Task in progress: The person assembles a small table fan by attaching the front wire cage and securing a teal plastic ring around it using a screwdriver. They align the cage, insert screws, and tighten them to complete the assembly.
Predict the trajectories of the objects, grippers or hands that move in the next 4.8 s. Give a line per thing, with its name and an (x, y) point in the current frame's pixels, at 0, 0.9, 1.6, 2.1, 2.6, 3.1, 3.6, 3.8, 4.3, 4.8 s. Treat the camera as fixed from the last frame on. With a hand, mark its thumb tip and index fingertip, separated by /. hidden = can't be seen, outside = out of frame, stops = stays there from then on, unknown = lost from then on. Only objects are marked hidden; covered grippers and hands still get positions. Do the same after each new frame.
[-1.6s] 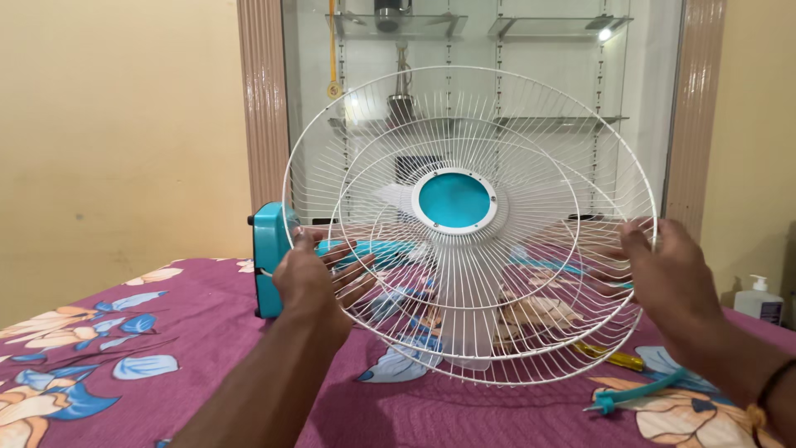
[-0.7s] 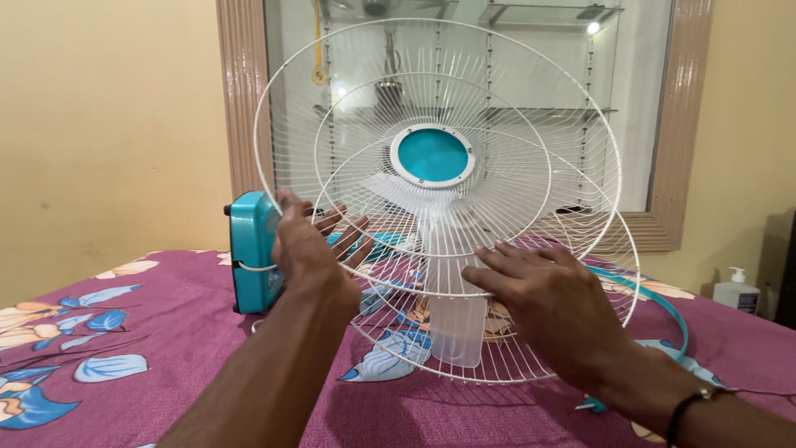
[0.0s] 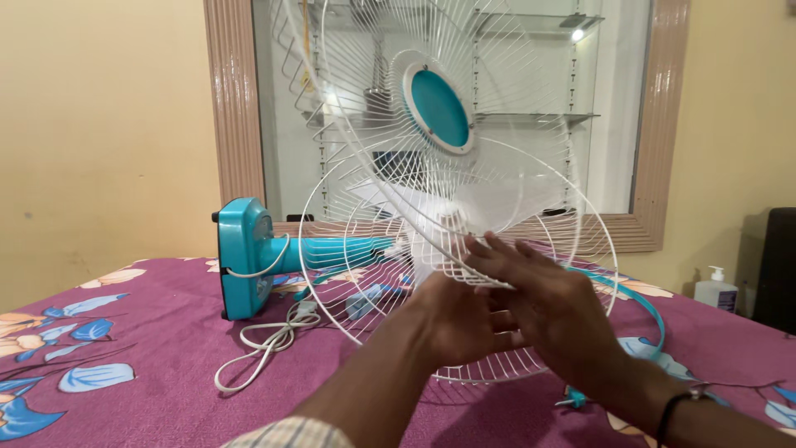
white wire front fan cage with teal L.G cap: (442, 118) (523, 88) (610, 194) (541, 182) (465, 213) (484, 232) (469, 240) (460, 242) (461, 229) (453, 230)
left hand: (465, 255)/(524, 280) (430, 194)/(519, 219) (445, 201)/(453, 229) (396, 187)/(395, 209) (335, 220)/(332, 242) (340, 226)/(332, 245) (331, 212)/(316, 235) (322, 202)/(310, 228) (314, 209)/(297, 224) (310, 214)/(311, 221)
right hand: (499, 298)/(473, 253) (489, 312)/(481, 276) (493, 315)/(509, 251) (480, 324)/(455, 308) (572, 305)/(555, 310) (685, 248)/(642, 264) (630, 236)/(611, 256) (619, 248)/(596, 259) (611, 214)/(609, 236) (603, 215)/(598, 233)

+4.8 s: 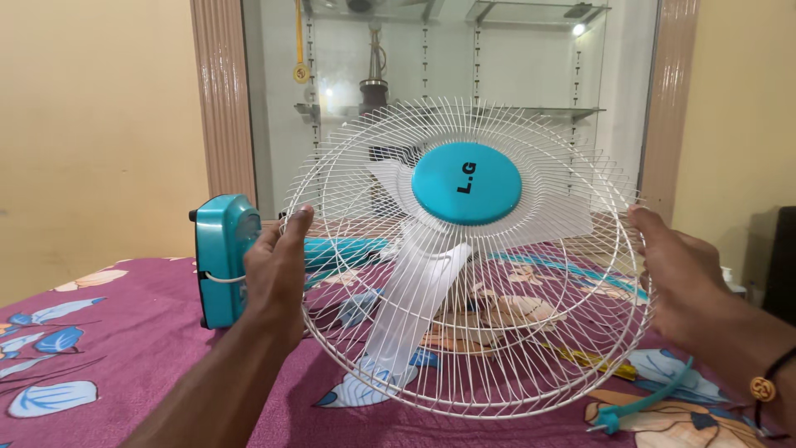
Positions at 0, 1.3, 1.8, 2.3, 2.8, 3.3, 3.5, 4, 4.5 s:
teal plastic ring strip: (622, 285) (622, 285) (622, 285) (622, 285) (622, 285) (622, 285) (622, 285) (716, 330) (732, 338)
left hand: (304, 212)/(305, 220) (306, 208)/(296, 221) (309, 209)/(299, 222) (303, 204)/(295, 215) (286, 195)/(282, 212) (348, 142)/(330, 141) (505, 163)/(494, 147) outside (591, 430)/(589, 432)
right hand: (638, 219)/(630, 239) (612, 208)/(579, 225) (616, 216)/(597, 233) (614, 221)/(590, 240) (639, 226)/(598, 236) (651, 277)/(661, 274) (682, 300)/(688, 290) (648, 376)/(638, 368) (642, 399)/(637, 393)

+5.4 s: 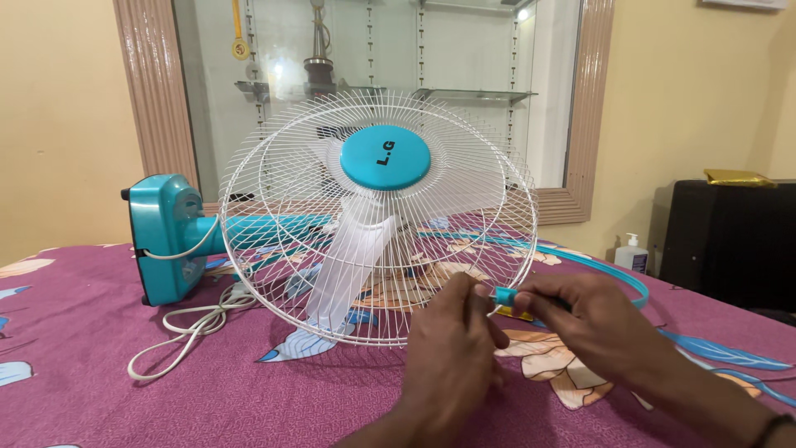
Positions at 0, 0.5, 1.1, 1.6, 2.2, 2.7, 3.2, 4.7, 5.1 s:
teal plastic ring strip: (632, 281) (642, 264) (640, 269) (645, 291) (621, 278) (537, 310) (545, 267) (526, 158) (529, 164)
yellow screwdriver: (514, 314) (514, 314) (514, 314) (514, 314) (514, 314) (525, 291) (616, 185) (341, 161) (348, 171)
left hand: (485, 289)/(494, 312) (472, 288)/(483, 317) (469, 287)/(477, 315) (474, 299)/(483, 325) (469, 302)/(472, 328) (451, 277)/(457, 302) (362, 195)/(378, 206) (285, 130)/(307, 136) (286, 130)/(310, 136)
right hand: (524, 302)/(515, 312) (503, 302)/(505, 298) (500, 302)/(503, 301) (509, 314)/(509, 331) (509, 311)/(510, 303) (543, 292)/(544, 302) (646, 206)/(631, 196) (374, 151)/(359, 175) (383, 161)/(369, 178)

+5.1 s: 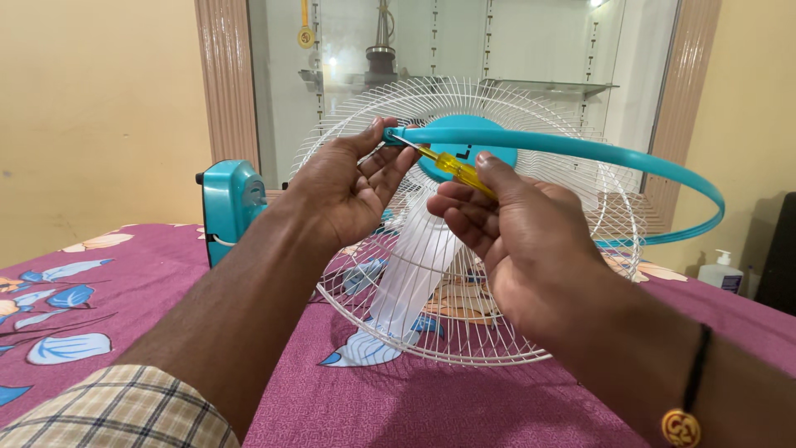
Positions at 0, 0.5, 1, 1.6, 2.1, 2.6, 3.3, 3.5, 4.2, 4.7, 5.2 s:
teal plastic ring strip: (678, 172) (667, 206) (667, 200) (656, 198) (663, 196) (661, 216) (655, 263) (658, 260) (561, 255) (666, 253) (653, 240)
yellow screwdriver: (458, 171) (458, 170) (454, 170) (451, 167) (454, 155) (451, 151) (452, 145) (465, 150) (464, 157) (467, 135) (457, 165)
left hand: (376, 122)/(400, 129) (377, 124)/(398, 126) (376, 122)/(399, 126) (382, 131)/(402, 133) (391, 131)/(412, 137) (388, 129)/(403, 146) (386, 121)/(399, 143) (383, 121)/(398, 143) (396, 126)/(409, 146) (391, 114)/(408, 130) (383, 114)/(398, 122)
right hand: (490, 160)/(467, 179) (485, 155)/(465, 181) (478, 156)/(455, 182) (477, 155)/(459, 184) (474, 158)/(467, 165) (461, 163)/(460, 139) (479, 151)/(469, 141) (464, 160)/(465, 135) (482, 168)/(480, 161) (490, 157)/(483, 151) (452, 170)/(459, 153)

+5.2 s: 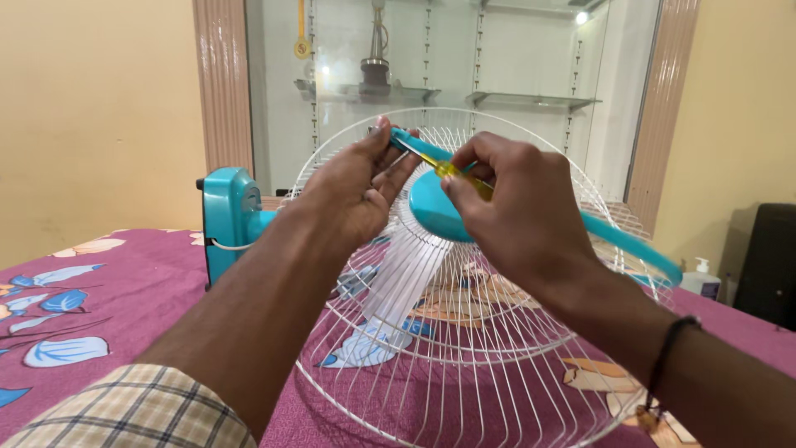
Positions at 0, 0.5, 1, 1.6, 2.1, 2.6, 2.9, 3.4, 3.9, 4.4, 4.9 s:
teal plastic ring strip: (641, 250) (639, 233) (644, 227) (650, 216) (653, 219) (657, 192) (655, 225) (661, 186) (678, 198) (629, 206) (645, 195)
yellow screwdriver: (453, 174) (441, 172) (444, 183) (442, 184) (435, 178) (438, 174) (444, 176) (439, 168) (442, 179) (586, 243) (718, 369)
left hand: (381, 124)/(394, 131) (373, 128)/(390, 137) (376, 129)/(392, 136) (373, 133)/(388, 138) (374, 134)/(391, 143) (376, 133)/(392, 137) (380, 133)/(397, 139) (386, 134)/(399, 146) (382, 132)/(395, 141) (366, 134)/(378, 136) (365, 136)/(379, 139)
right hand: (447, 179)/(454, 163) (447, 159)/(437, 193) (452, 169)/(432, 193) (448, 172)/(420, 190) (445, 166)/(433, 201) (446, 164)/(433, 186) (453, 166)/(436, 184) (444, 166)/(438, 180) (436, 189)/(446, 183) (588, 253)/(581, 257) (704, 339)/(707, 352)

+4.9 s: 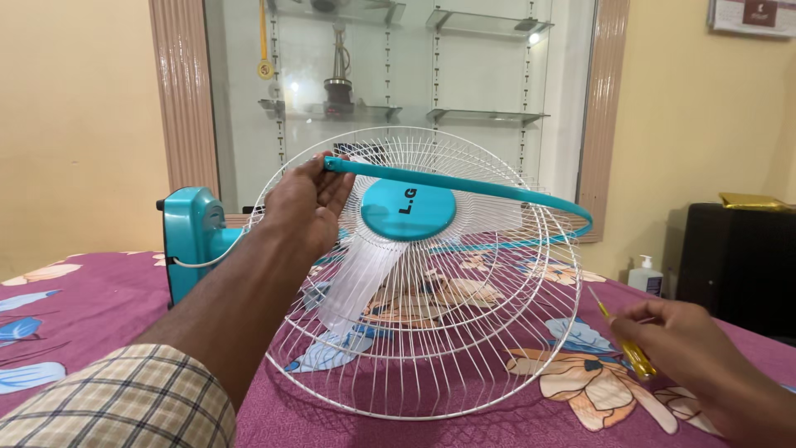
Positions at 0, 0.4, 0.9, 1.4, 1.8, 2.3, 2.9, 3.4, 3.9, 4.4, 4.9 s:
white wire front fan cage with teal L.G cap: (414, 254) (414, 254) (414, 254) (414, 254) (414, 254) (414, 254) (398, 256) (398, 255) (400, 255) (404, 225) (402, 226)
teal plastic ring strip: (560, 203) (555, 224) (550, 224) (496, 202) (421, 191) (575, 152) (564, 187) (582, 200) (572, 199) (564, 185) (561, 178)
yellow screwdriver: (629, 348) (595, 350) (561, 344) (554, 343) stops
left hand: (316, 159)/(329, 161) (314, 159)/(326, 160) (312, 159)/(325, 157) (315, 155)/(329, 156) (334, 157)/(353, 158) (335, 149)/(354, 158) (338, 162)/(345, 155) (300, 194)/(308, 177) (221, 268)/(240, 289) (243, 223)/(260, 244) (248, 227)/(265, 250)
right hand: (618, 323)/(624, 335) (567, 320)/(575, 323) (559, 345)/(563, 335) (511, 208)/(504, 241) (423, 173)/(389, 205) (523, 205)/(524, 211) (554, 248)/(574, 277) (558, 246)/(572, 281) (560, 249)/(560, 278) (560, 229)/(551, 257) (556, 224)/(552, 253)

